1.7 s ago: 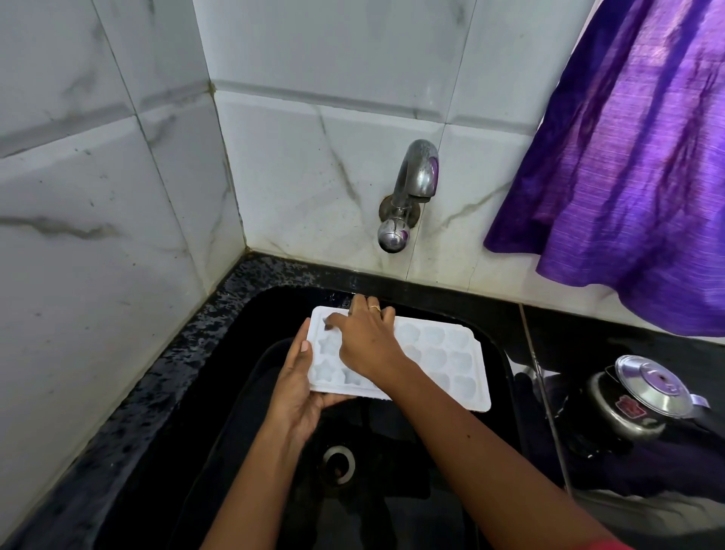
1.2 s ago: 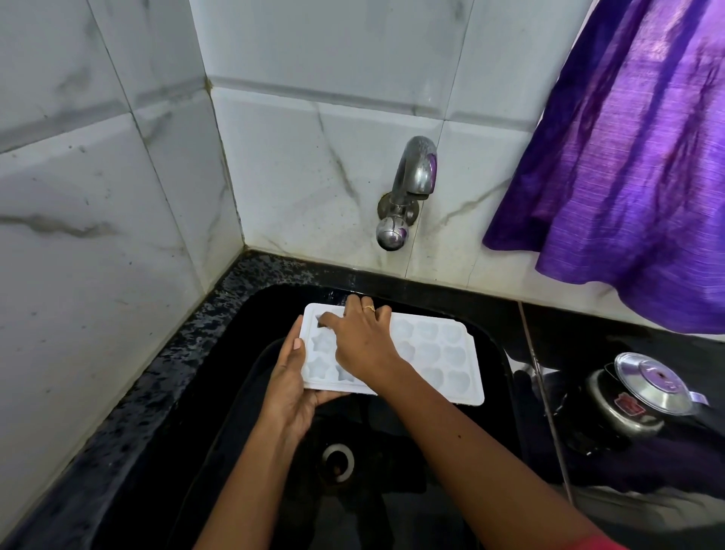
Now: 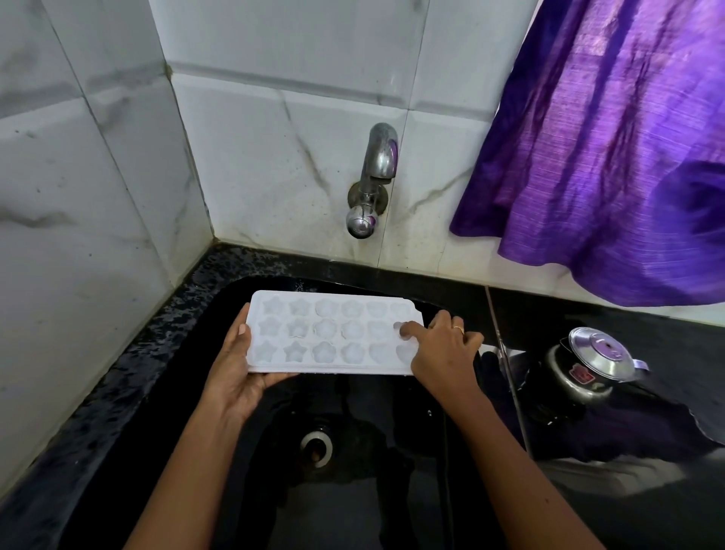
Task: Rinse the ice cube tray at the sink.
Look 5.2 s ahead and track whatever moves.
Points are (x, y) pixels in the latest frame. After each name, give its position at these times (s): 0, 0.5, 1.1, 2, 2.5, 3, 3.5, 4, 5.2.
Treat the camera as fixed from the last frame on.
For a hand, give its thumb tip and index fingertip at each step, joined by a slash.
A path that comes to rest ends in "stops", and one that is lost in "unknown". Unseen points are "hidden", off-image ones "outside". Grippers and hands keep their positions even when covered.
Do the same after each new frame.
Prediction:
white ice cube tray: (338, 333) (340, 334) (338, 334) (345, 335) (346, 335) (345, 333) (349, 334) stops
left hand: (249, 319)/(260, 301) (252, 320)/(265, 304) (254, 320)/(265, 302) (258, 319)/(271, 302) (256, 318)/(270, 303) (259, 316)/(271, 300) (260, 320)/(272, 304) (259, 317)/(273, 301) (266, 320)/(275, 303)
right hand: (427, 344)/(397, 318) (428, 340)/(399, 311) (412, 345)/(377, 319) (387, 344)/(351, 321) (386, 340)/(351, 320) (373, 337)/(333, 315) (365, 338)/(329, 318) (368, 339)/(330, 314) (339, 335)/(305, 310)

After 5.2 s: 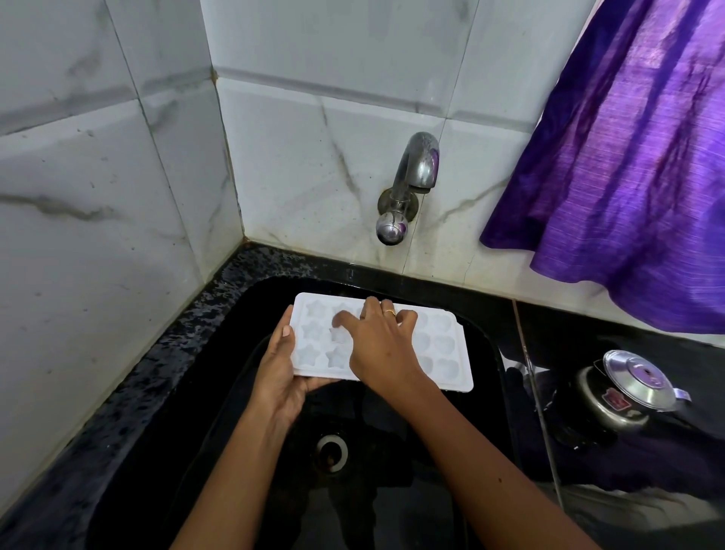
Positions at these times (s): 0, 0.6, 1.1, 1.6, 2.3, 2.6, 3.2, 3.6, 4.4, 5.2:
white ice cube tray: (379, 341) (380, 343) (378, 344) (362, 338) (359, 341) (356, 340) (364, 340) (364, 341) (367, 338) (370, 338)
left hand: (294, 322)/(302, 304) (292, 325)/(301, 305) (288, 327)/(297, 308) (273, 321)/(285, 304) (272, 321)/(286, 304) (271, 319)/(283, 303) (280, 320)/(291, 303) stops
right hand: (365, 341)/(332, 313) (330, 339)/(304, 319) (330, 345)/(301, 319) (469, 368)/(425, 339) (462, 381)/(425, 351) (459, 384)/(418, 349) (440, 376)/(398, 350) (439, 381)/(403, 351) (412, 376)/(370, 346) (416, 379)/(377, 345)

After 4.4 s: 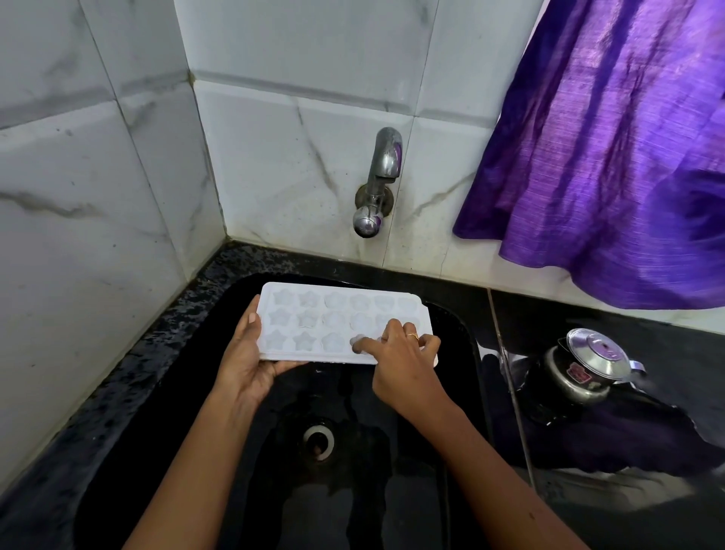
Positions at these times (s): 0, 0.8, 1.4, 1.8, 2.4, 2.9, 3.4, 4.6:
left hand: (261, 307)/(274, 294) (263, 309)/(275, 293) (264, 310)/(278, 293) (261, 311)/(275, 293) (257, 310)/(272, 293) (263, 311)/(276, 294) (263, 315)/(274, 297) (262, 320)/(281, 317)
right hand: (388, 358)/(348, 332) (392, 361)/(355, 331) (363, 357)/(325, 335) (362, 358)/(329, 331) (368, 357)/(326, 324) (334, 356)/(299, 330) (337, 354)/(303, 327) (412, 324)/(433, 298)

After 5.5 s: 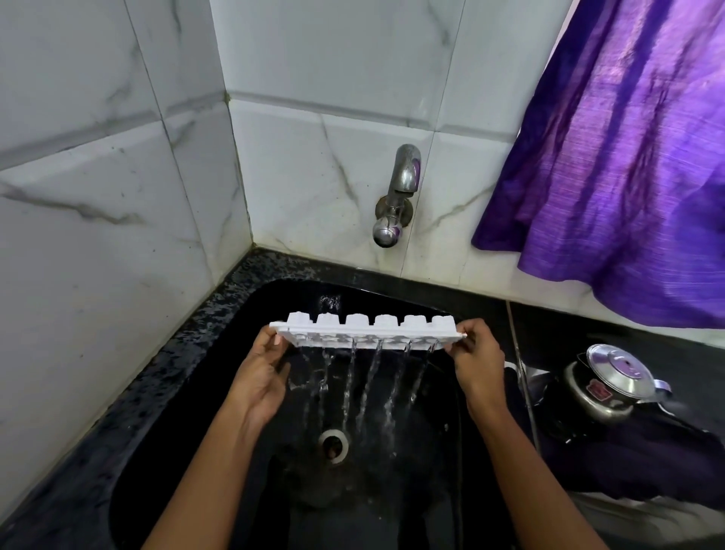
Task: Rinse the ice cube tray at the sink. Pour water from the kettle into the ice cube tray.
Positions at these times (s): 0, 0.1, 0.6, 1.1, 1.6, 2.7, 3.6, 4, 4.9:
white ice cube tray: (368, 332) (370, 331) (419, 371) (554, 452) (613, 488) (620, 491) stops
small steel kettle: (608, 383) (608, 383) (608, 383) (608, 383) (608, 383) (613, 380) outside outside outside
left hand: (285, 334)/(290, 326) (286, 335)/(290, 327) (319, 355)/(330, 347) (453, 420)/(454, 404) (509, 451)/(507, 439) (611, 375)/(582, 352) (644, 431)/(591, 382) (602, 507)/(503, 411) (591, 521)/(509, 419)
right hand: (451, 349)/(451, 335) (456, 352)/(454, 341) (504, 386)/(516, 362) (647, 474)/(639, 446) (708, 511)/(686, 487) (649, 375)/(645, 387) outside outside outside

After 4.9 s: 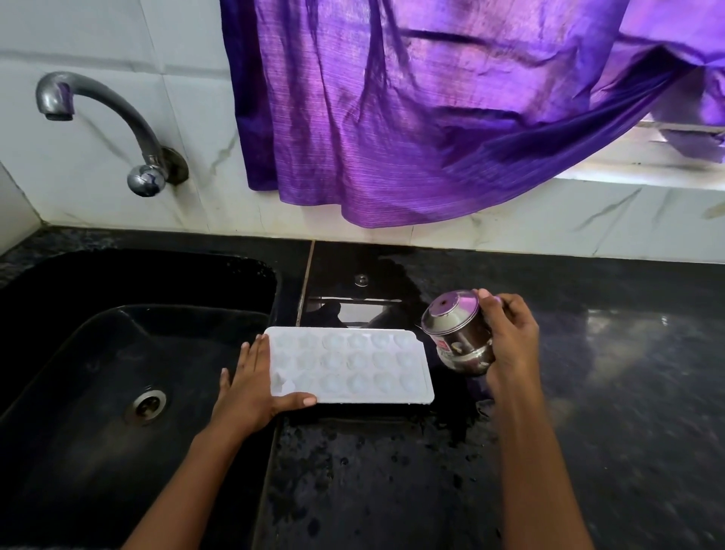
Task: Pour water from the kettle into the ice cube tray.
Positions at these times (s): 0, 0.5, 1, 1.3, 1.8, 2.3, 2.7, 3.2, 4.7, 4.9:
small steel kettle: (459, 331) (457, 331) (459, 326) (458, 325) (459, 326) (441, 326) (438, 324) (434, 320) (408, 320) (406, 317)
right hand: (478, 290)/(487, 304) (475, 289)/(484, 302) (477, 283)/(487, 295) (476, 282)/(484, 293) (482, 282)/(488, 295) (461, 280)/(468, 292) (455, 279)/(462, 291) (451, 276)/(456, 284) (423, 275)/(429, 282) (420, 273)/(427, 280)

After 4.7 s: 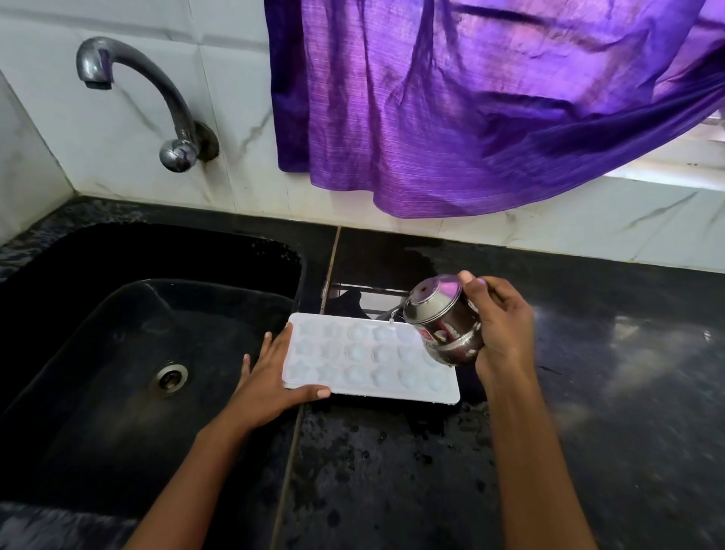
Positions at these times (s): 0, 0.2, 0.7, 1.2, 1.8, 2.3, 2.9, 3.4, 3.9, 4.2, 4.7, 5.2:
small steel kettle: (443, 319) (441, 316) (441, 312) (438, 318) (417, 312) (414, 309) (409, 310) (385, 305) (386, 299) (389, 296) (386, 301) (360, 301)
right hand: (462, 273)/(468, 281) (459, 271)/(466, 278) (460, 267)/(467, 274) (461, 272)/(465, 282) (432, 266)/(437, 274) (428, 261)/(436, 270) (433, 263)/(436, 275) (397, 259)/(405, 267) (395, 252)/(404, 260) (398, 246)/(407, 256) (403, 253)/(408, 262) (370, 254)/(375, 263)

